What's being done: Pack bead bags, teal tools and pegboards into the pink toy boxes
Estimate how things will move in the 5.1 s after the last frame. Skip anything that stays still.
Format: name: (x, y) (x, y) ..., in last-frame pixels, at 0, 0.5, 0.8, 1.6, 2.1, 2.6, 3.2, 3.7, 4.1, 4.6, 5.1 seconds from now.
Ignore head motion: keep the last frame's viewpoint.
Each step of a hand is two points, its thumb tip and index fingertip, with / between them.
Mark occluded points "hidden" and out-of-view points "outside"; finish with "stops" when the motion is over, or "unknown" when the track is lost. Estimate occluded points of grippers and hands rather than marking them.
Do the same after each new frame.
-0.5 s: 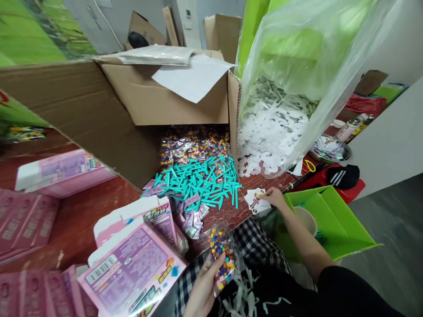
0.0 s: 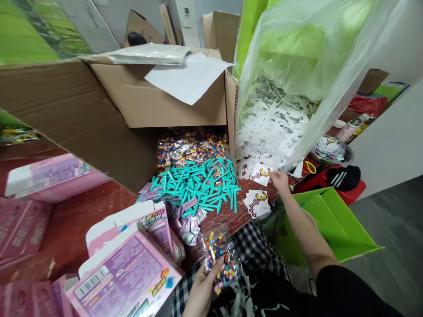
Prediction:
pink toy box: (126, 278) (126, 278) (126, 278) (126, 278) (116, 300) (140, 290) outside outside outside outside outside
bag of colorful beads: (221, 255) (217, 247) (211, 237) hidden hidden hidden hidden hidden hidden hidden hidden
pattern card with white pegboard: (262, 173) (255, 162) (225, 239) (209, 262) (116, 270) (82, 264) outside hidden hidden hidden hidden
teal plastic tool: hidden hidden hidden (213, 242) (143, 240) (107, 239) (151, 287) hidden hidden hidden hidden
left hand: (225, 257)/(225, 253) (211, 251)/(211, 240) (217, 256)/(215, 236) (215, 261)/(212, 243) (143, 303)/(75, 316) (144, 297)/outside outside outside outside outside unknown
right hand: (268, 172)/(267, 177) (255, 157)/(262, 155) (234, 229)/(234, 215) (212, 246)/(205, 236) (138, 232)/(147, 206) (102, 238)/(111, 215) (146, 304)/(144, 280) (190, 310)/(182, 274) outside/(205, 294) (197, 309)/(196, 306) (173, 283)/(171, 267)

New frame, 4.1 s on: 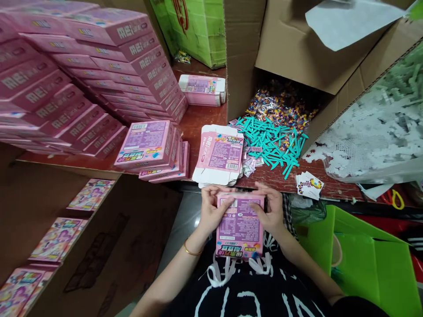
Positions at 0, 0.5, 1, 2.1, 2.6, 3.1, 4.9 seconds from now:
pink toy box: (240, 225) (242, 228) (161, 161) (128, 133) stops
pink toy box: (221, 152) (221, 152) (221, 152) (231, 195) (249, 221) (255, 222) (212, 159)
left hand: (232, 200)/(220, 192) (238, 199)/(235, 199) (133, 154)/(132, 145) (227, 192)/(230, 191) (246, 192)/(238, 186) (254, 194)/(249, 190) (210, 153)/(186, 140)
right hand: (251, 205)/(260, 192) (253, 195)/(249, 195) (244, 173)/(241, 166) (247, 167)/(255, 154) (266, 193)/(273, 185) (268, 189)/(266, 190) (286, 110)/(287, 101)

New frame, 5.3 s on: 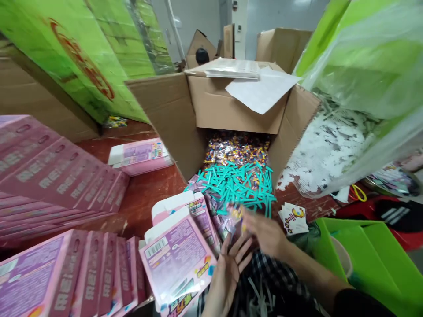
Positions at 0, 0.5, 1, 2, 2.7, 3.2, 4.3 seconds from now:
bag of colorful beads: (237, 218) (253, 255) (250, 252) (249, 253) (259, 267) (255, 279) hidden
pattern card with white pegboard: (294, 216) (293, 214) (294, 205) (290, 176) (248, 246) (246, 255) (216, 233)
teal plastic tool: hidden hidden hidden hidden hidden (255, 196) (223, 231)
left hand: (224, 251)/(233, 233) (258, 261)/(249, 247) (255, 256)/(244, 244) (253, 258)/(245, 246) (257, 254)/(251, 244) (252, 261)/(249, 251) unknown
right hand: (256, 226)/(245, 216) (293, 207)/(297, 204) (297, 200)/(297, 203) (284, 174)/(288, 174) (255, 221)/(252, 217) (245, 202)/(246, 190) (220, 230)/(224, 211)

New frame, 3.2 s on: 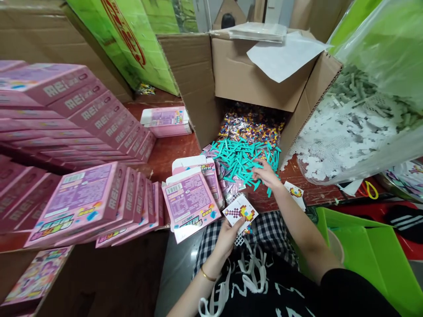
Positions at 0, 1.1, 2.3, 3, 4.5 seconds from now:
pink toy box: (190, 203) hidden (237, 266) (238, 285) (55, 198)
pink toy box: (200, 169) (200, 169) (200, 169) (200, 169) (199, 188)
pattern card with white pegboard: (241, 213) (216, 189) hidden hidden hidden
teal plastic tool: (258, 169) (224, 189) hidden hidden hidden
right hand: (248, 172)/(251, 163) (222, 185)/(227, 174) (229, 243)/(219, 227) (245, 240)/(247, 228) (193, 189)/(192, 169)

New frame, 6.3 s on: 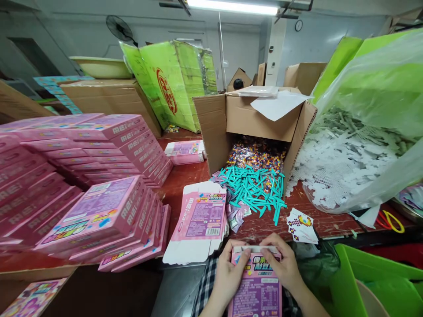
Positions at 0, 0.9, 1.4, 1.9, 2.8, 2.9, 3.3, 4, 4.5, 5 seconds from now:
pink toy box: (255, 284) (260, 291) (262, 306) (229, 273) (205, 224) (203, 220) (207, 224) stops
bag of colorful beads: hidden hidden hidden hidden (238, 153) (243, 155) (275, 243) (259, 243) (255, 236) (267, 229)
pattern card with white pegboard: (301, 223) (301, 223) (301, 223) (301, 223) (301, 223) (301, 223) (301, 223) (300, 218) (297, 176) (287, 213)
left hand: (248, 252)/(245, 250) (246, 247)/(243, 249) outside/(239, 285) (233, 269)/(219, 248) unknown
right hand: (265, 251)/(264, 243) (280, 280)/(270, 240) (246, 260)/(247, 261) (246, 190)/(253, 195) (235, 154)/(236, 154) (242, 159)/(242, 156) (274, 221)/(272, 223) (304, 210)/(306, 211) (295, 173)/(296, 168) (294, 205)/(290, 205)

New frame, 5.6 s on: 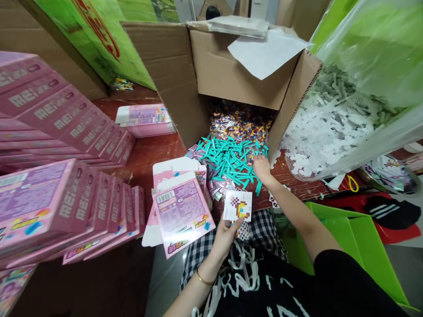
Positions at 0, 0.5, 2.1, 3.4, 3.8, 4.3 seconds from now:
pink toy box: (183, 212) (183, 212) hidden (228, 282) (227, 290) (229, 274)
pattern card with white pegboard: (238, 207) (252, 225) (244, 282) hidden hidden hidden
teal plastic tool: (255, 162) (252, 219) (254, 274) hidden hidden hidden
left hand: (242, 217)/(238, 207) (254, 240)/(246, 212) unknown
right hand: (257, 160)/(253, 157) (248, 212)/(243, 199) (270, 267)/(270, 227) (235, 249)/(238, 240) (234, 244)/(233, 235) (238, 241)/(237, 231)

